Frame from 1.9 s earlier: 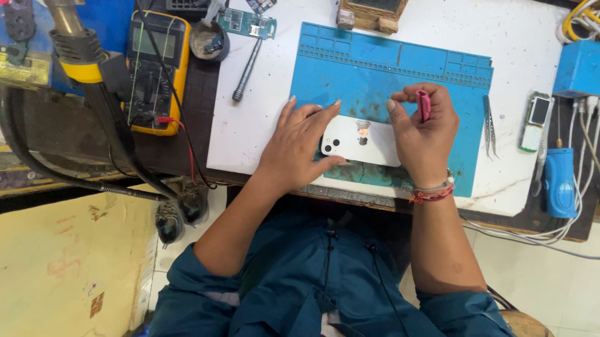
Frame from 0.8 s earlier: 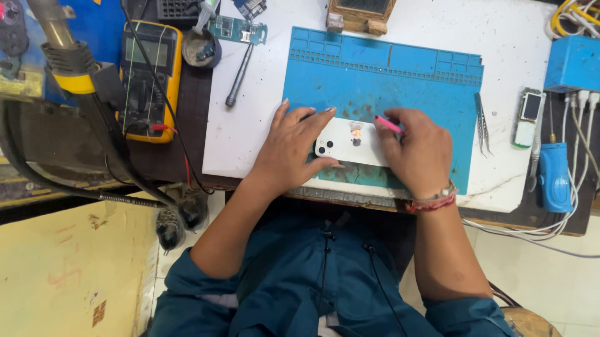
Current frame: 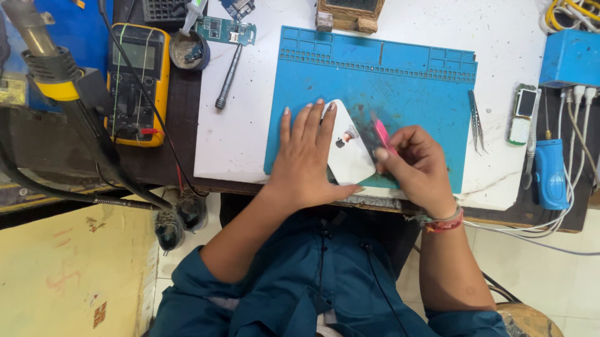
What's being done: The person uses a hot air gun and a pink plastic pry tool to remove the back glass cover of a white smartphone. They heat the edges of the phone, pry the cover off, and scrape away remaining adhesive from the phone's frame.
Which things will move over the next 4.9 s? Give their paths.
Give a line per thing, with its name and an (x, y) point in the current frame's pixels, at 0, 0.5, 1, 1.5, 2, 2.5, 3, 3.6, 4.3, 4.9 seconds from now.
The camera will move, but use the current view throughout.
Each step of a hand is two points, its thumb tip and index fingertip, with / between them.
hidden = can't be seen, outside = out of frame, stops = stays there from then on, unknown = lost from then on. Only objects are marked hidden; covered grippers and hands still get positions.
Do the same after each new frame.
white smartphone: (344, 143) (341, 142) (340, 141) (340, 141) (338, 142) (338, 144) (338, 145) (332, 152) stops
pink pry tool: (382, 134) (362, 136) (359, 132) (357, 122) (356, 122) (358, 123) (359, 123) (374, 112) (402, 122) (420, 135)
black and yellow hot air gun: (66, 100) (66, 100) (66, 100) (66, 100) (66, 100) (66, 100) (66, 100) (66, 100) outside (294, 144)
left hand: (358, 192)/(328, 104) (353, 193)/(329, 118) (351, 191)/(330, 120) (348, 190)/(327, 115) (345, 191)/(325, 118) (346, 191)/(330, 123) (344, 192)/(331, 123) (283, 180)/(257, 144) (60, 139)/(56, 141) (274, 199)/(253, 178)
right hand: (376, 146)/(384, 138) (365, 147)/(365, 136) (366, 143)/(362, 132) (368, 133)/(359, 122) (367, 130)/(361, 123) (367, 129)/(362, 123) (367, 127)/(363, 121) (379, 117)/(374, 108) (387, 118)/(397, 115) (396, 115)/(415, 118)

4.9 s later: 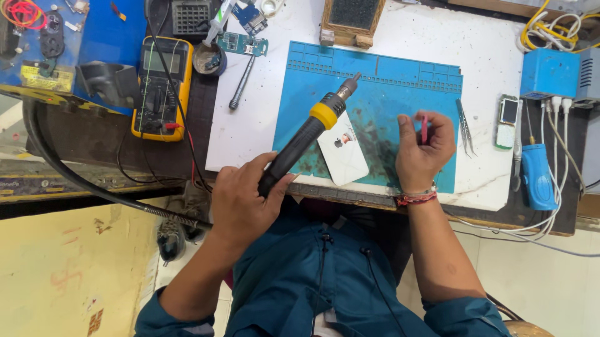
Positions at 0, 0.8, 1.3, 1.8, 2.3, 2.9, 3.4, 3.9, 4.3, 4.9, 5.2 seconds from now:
white smartphone: (341, 146) (341, 146) (341, 146) (353, 135) (343, 115) (334, 93) stops
pink pry tool: (424, 130) (319, 170) (305, 187) (375, 170) (366, 158) (366, 125) (367, 123) (365, 122) (363, 116) stops
black and yellow hot air gun: (313, 127) (318, 138) (303, 148) (289, 111) (320, 41) (325, 60) (328, 62) (324, 61) stops
left hand: (292, 176)/(276, 155) (289, 199)/(282, 168) (275, 214)/(252, 169) (257, 128)/(247, 110) (325, 7)/outside (345, 25)/(336, 39) (348, 26)/(340, 44) (347, 29)/(340, 45) (345, 27)/(338, 44) stops
right hand: (402, 113)/(419, 115) (321, 157)/(316, 134) (304, 172)/(302, 146) (358, 180)/(375, 150) (351, 163)/(368, 141) (373, 135)/(375, 125) (371, 132)/(371, 122) (372, 129)/(372, 120) (369, 126)/(371, 116) (371, 123)/(372, 111) (370, 121)/(372, 112)

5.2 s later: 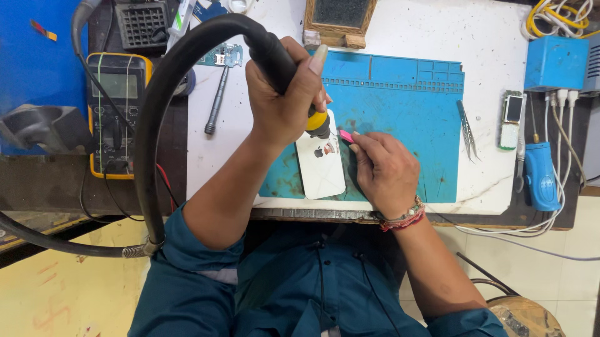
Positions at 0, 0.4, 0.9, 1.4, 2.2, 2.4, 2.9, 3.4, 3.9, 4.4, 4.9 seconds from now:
pink pry tool: (347, 137) (347, 137) (344, 132) (343, 132) (343, 130) (342, 131) (342, 130) (343, 130) (343, 130) (343, 128) (342, 123)
black and yellow hot air gun: (297, 94) (290, 91) (287, 89) (287, 91) (287, 93) (286, 92) (285, 92) (285, 89) stops
left hand: (316, 61)/(312, 78) (305, 57)/(300, 73) (304, 56)/(301, 72) (298, 58)/(294, 72) (297, 62)/(296, 74) (298, 63)/(296, 74) (295, 63)/(296, 73) (294, 59)/(293, 70) (293, 58)/(291, 71) (298, 58)/(293, 71) (302, 57)/(295, 71)
right hand: (355, 146)/(356, 137) (353, 145)/(356, 137) (349, 136)/(350, 128) (345, 132)/(347, 124) (347, 134)/(349, 127) (345, 131)/(347, 124) (344, 130)/(346, 123) (343, 129)/(346, 122) (347, 134)/(350, 127) (348, 135)/(350, 124) (341, 123)/(344, 112)

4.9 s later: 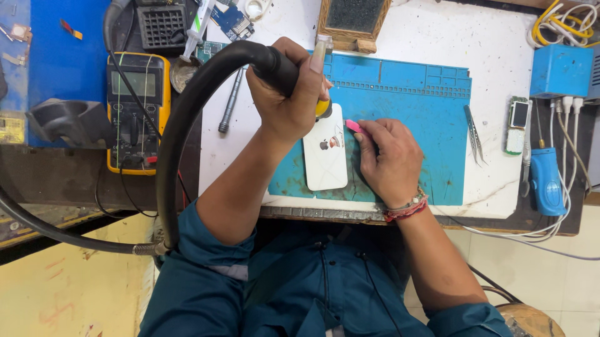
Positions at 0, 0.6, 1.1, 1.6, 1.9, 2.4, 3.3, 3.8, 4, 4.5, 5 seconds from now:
black and yellow hot air gun: (301, 87) (294, 81) (299, 84) (298, 83) (298, 83) (294, 83) (288, 77) (281, 75) (280, 73) (276, 72) (283, 74)
left hand: (319, 59)/(312, 73) (306, 51)/(303, 65) (318, 57)/(312, 72) (320, 57)/(316, 73) (320, 56)/(316, 73) (315, 54)/(309, 69) (309, 48)/(303, 65) (303, 44)/(295, 61) (302, 42)/(296, 61) (300, 41)/(293, 62) (310, 45)/(302, 68)
right hand: (353, 125)/(356, 114) (353, 123)/(355, 112) (359, 137)/(358, 124) (362, 138)/(355, 125) stops

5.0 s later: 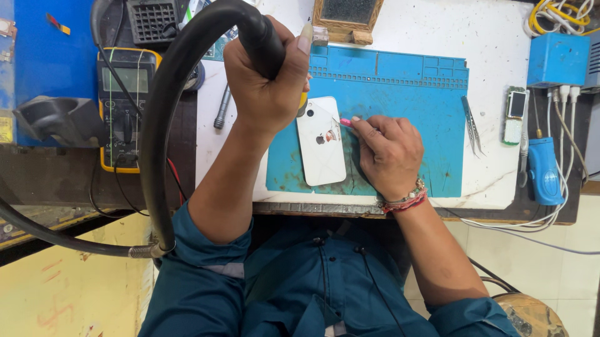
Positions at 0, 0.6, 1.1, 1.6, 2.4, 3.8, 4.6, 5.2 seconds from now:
black and yellow hot air gun: (278, 70) (282, 72) (284, 75) (284, 75) (283, 75) (284, 78) (270, 106) (275, 108)
left hand: (306, 39)/(298, 63) (310, 42)/(302, 66) (314, 43)/(306, 66) (314, 46)/(305, 71) (312, 43)/(305, 68) (314, 50)/(304, 72) (290, 72)/(281, 89) (298, 81)/(286, 97)

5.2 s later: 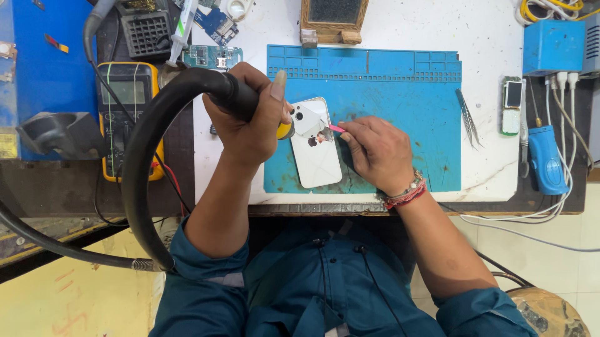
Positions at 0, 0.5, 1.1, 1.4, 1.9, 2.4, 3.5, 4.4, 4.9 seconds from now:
white smartphone: (314, 142) (314, 142) (314, 142) (311, 149) (319, 154) (322, 159) stops
pink pry tool: (337, 129) (334, 130) (337, 133) (340, 136) (360, 146) (361, 183) (366, 170) (373, 166) (372, 166)
black and yellow hot air gun: (260, 112) (265, 118) (254, 142) (243, 183) (234, 196) (191, 167) (50, 144) stops
left hand: (280, 85)/(270, 101) (288, 91)/(276, 107) (257, 118)/(254, 126) (224, 179)/(225, 180) (184, 222)/(203, 209) (143, 241)/(165, 192) (327, 198)/(275, 160) (323, 186)/(303, 141) (323, 185)/(305, 140)
right hand: (343, 133)/(341, 125) (342, 136)/(340, 125) (346, 140)/(346, 130) (346, 142)/(349, 134) (359, 149)/(364, 141) (359, 187)/(366, 180) (367, 177)/(370, 167) (380, 172)/(381, 162) (377, 172)/(379, 161)

